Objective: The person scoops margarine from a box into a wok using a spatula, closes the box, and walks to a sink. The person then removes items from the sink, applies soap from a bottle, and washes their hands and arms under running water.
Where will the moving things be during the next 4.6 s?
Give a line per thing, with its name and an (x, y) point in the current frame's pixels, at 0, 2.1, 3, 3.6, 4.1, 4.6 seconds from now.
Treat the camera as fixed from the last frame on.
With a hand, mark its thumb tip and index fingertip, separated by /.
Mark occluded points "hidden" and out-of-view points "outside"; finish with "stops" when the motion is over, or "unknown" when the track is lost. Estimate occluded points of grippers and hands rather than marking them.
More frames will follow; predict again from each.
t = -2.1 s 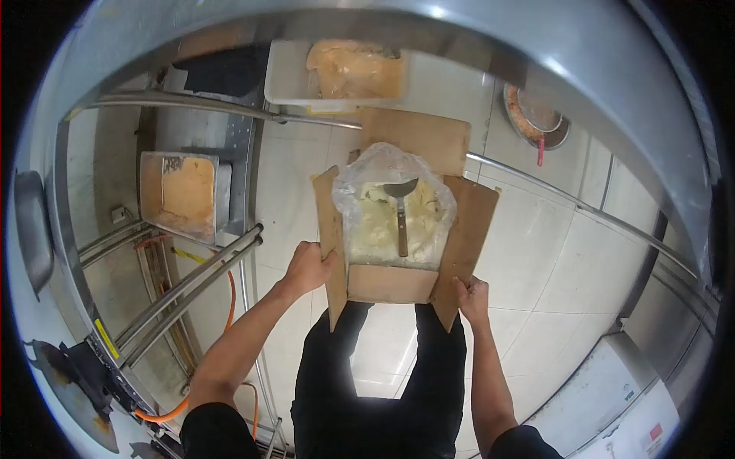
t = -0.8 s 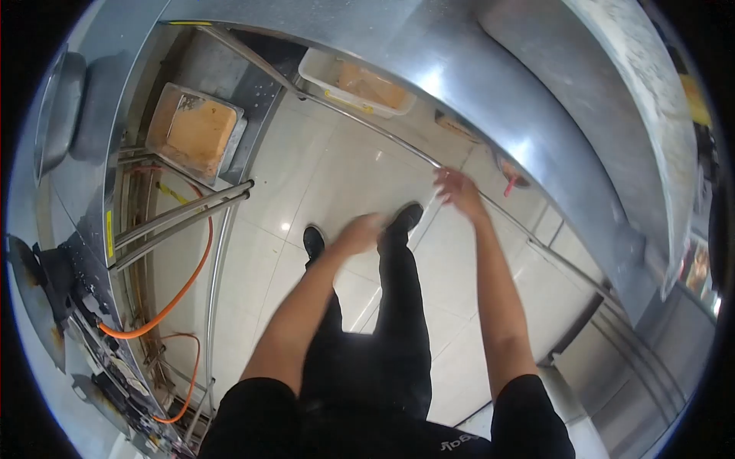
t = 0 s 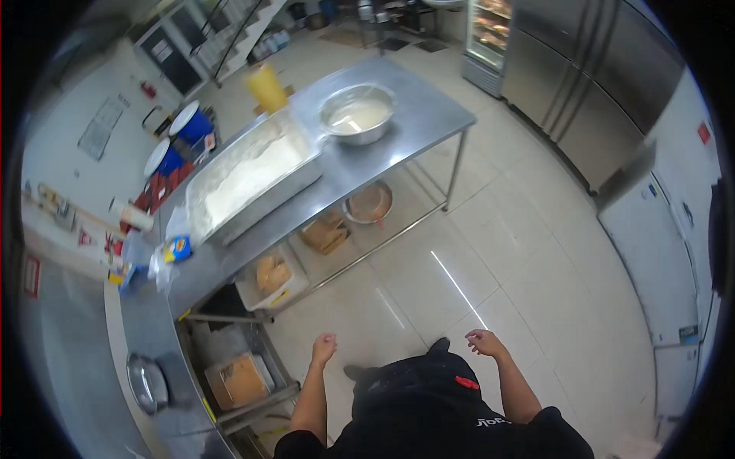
left hand: (334, 337)/(335, 338) (438, 35)/(437, 38) (399, 20)/(399, 22) outside outside outside
right hand: (471, 340)/(469, 339) (513, 77)/(514, 80) (431, 1)/(430, 2) outside outside outside

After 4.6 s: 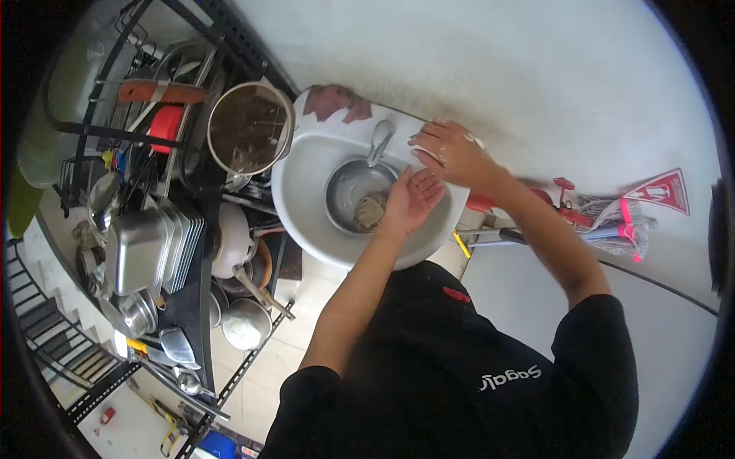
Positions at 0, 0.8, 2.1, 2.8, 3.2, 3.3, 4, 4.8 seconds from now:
steel bowl with a rag: (362, 195) (337, 197) (297, 154) (361, 200) (196, 362) (170, 374) hidden hidden
left hand: (404, 167)/(422, 173) (297, 236)/(303, 246) (319, 235)/(324, 247) (332, 219)/(338, 227) (284, 274)/(291, 277) (280, 282)/(287, 284) (252, 315)/(256, 316) (252, 271)/(258, 277)
right hand: (420, 156)/(418, 146) (372, 210)/(372, 206) (317, 183)/(314, 186) (388, 247)/(384, 250) (226, 379)/(242, 381) (191, 387)/(211, 393) (54, 239)/(61, 243) (122, 378)/(122, 362)

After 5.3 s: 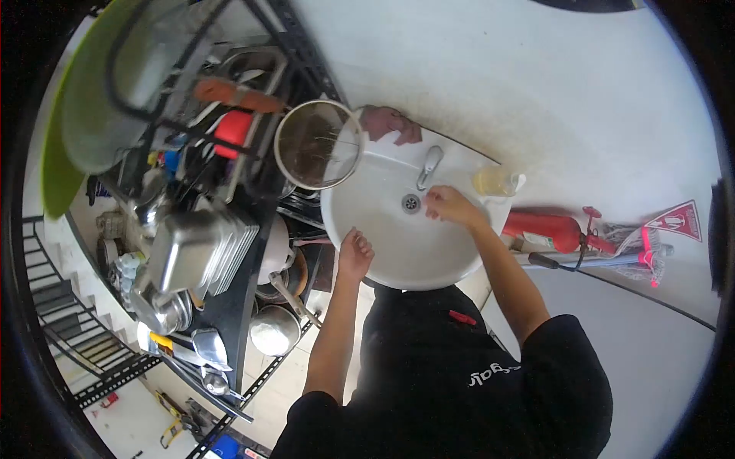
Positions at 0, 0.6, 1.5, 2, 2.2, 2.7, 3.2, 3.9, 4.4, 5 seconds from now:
left hand: (356, 228)/(360, 235) (419, 194)/(420, 194) (396, 184)/(408, 175) (413, 193)/(417, 194) (409, 191)/(412, 193) (426, 194)/(428, 190) (455, 187)/(473, 184) (479, 188)/(496, 189) (483, 184)/(495, 187) (505, 183)/(506, 172)
right hand: (422, 200)/(422, 206) (417, 217)/(418, 219) (415, 179)/(405, 175) (409, 187)/(400, 187) (408, 201)/(404, 198) (473, 206)/(471, 199) (502, 155)/(497, 161) (509, 143)/(507, 151) (513, 176)/(517, 177) (511, 181)/(522, 177)

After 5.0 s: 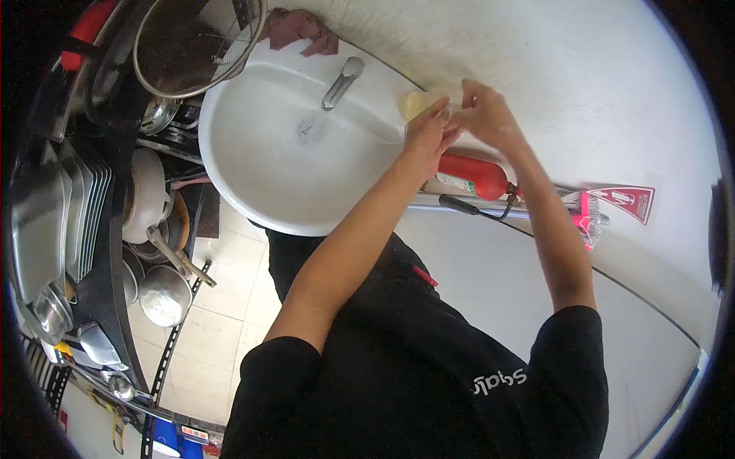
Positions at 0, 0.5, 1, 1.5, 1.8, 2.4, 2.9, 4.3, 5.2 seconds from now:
left hand: (447, 112)/(446, 101) (430, 111)/(450, 122) (430, 101)/(454, 114) (432, 101)/(458, 113) (431, 115)/(456, 121) (436, 128)/(456, 133) (436, 123)/(459, 128) (284, 128)/(292, 117) (311, 115)/(311, 116)
right hand: (457, 111)/(472, 109) (473, 96)/(475, 104) (455, 76)/(454, 87) (470, 74)/(464, 86) (472, 75)/(464, 86) (489, 74)/(479, 83) (481, 74)/(477, 86) (297, 126)/(285, 114) (285, 136)/(276, 128)

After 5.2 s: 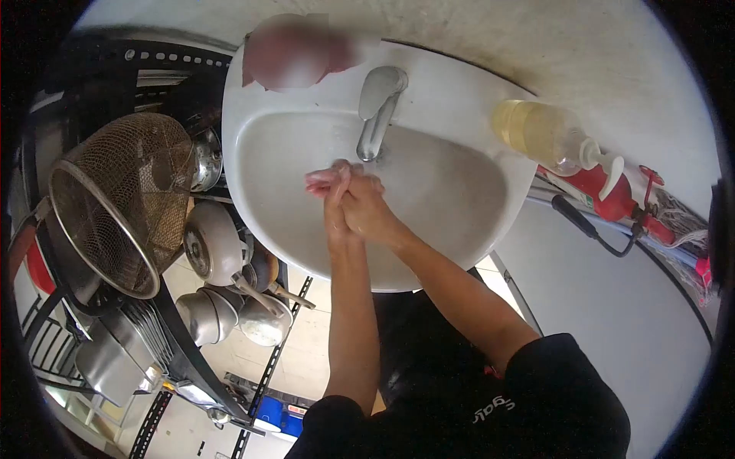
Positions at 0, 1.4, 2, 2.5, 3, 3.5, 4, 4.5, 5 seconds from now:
left hand: (348, 174)/(352, 167) (378, 144)/(383, 141) (368, 158)/(358, 147) (391, 174)/(370, 156) (384, 170)/(373, 152) (371, 159)/(350, 140) (357, 146)/(358, 144) (375, 181)/(384, 160) (353, 140)/(350, 135)
right hand: (335, 188)/(321, 179) (368, 162)/(362, 149) (356, 153)/(352, 145) (345, 131)/(332, 134) (357, 128)/(340, 130) (346, 162)/(339, 157) (359, 166)/(349, 159) (309, 117)/(293, 120) (348, 166)/(348, 147)

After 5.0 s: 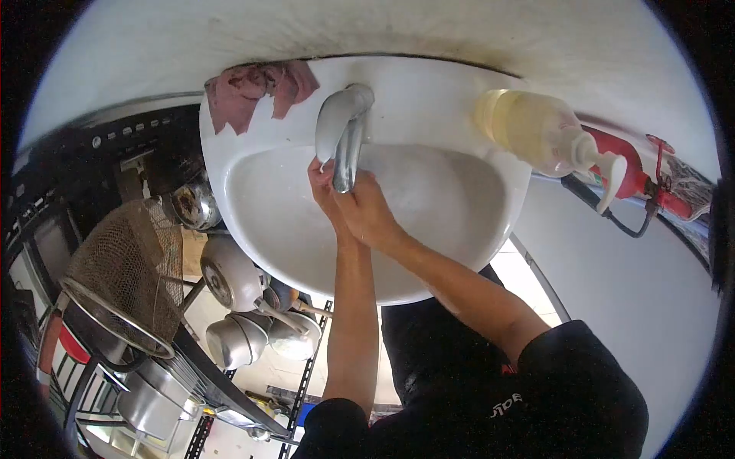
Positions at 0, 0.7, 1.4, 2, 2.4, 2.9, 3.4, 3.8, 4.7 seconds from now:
left hand: (335, 164)/(332, 158) (292, 172)/(305, 153) (346, 184)/(367, 173) (486, 182)/(539, 198) (514, 161)/(565, 166) (517, 167)/(563, 166) (439, 202)/(464, 192) (410, 230)/(402, 183) (319, 214)/(342, 194)
right hand: (333, 194)/(330, 174) (308, 175)/(315, 167) (397, 209)/(402, 201) (605, 179)/(567, 160) (592, 166)/(564, 155) (586, 165)/(566, 164) (600, 236)/(579, 187) (391, 208)/(345, 203) (317, 174)/(311, 185)

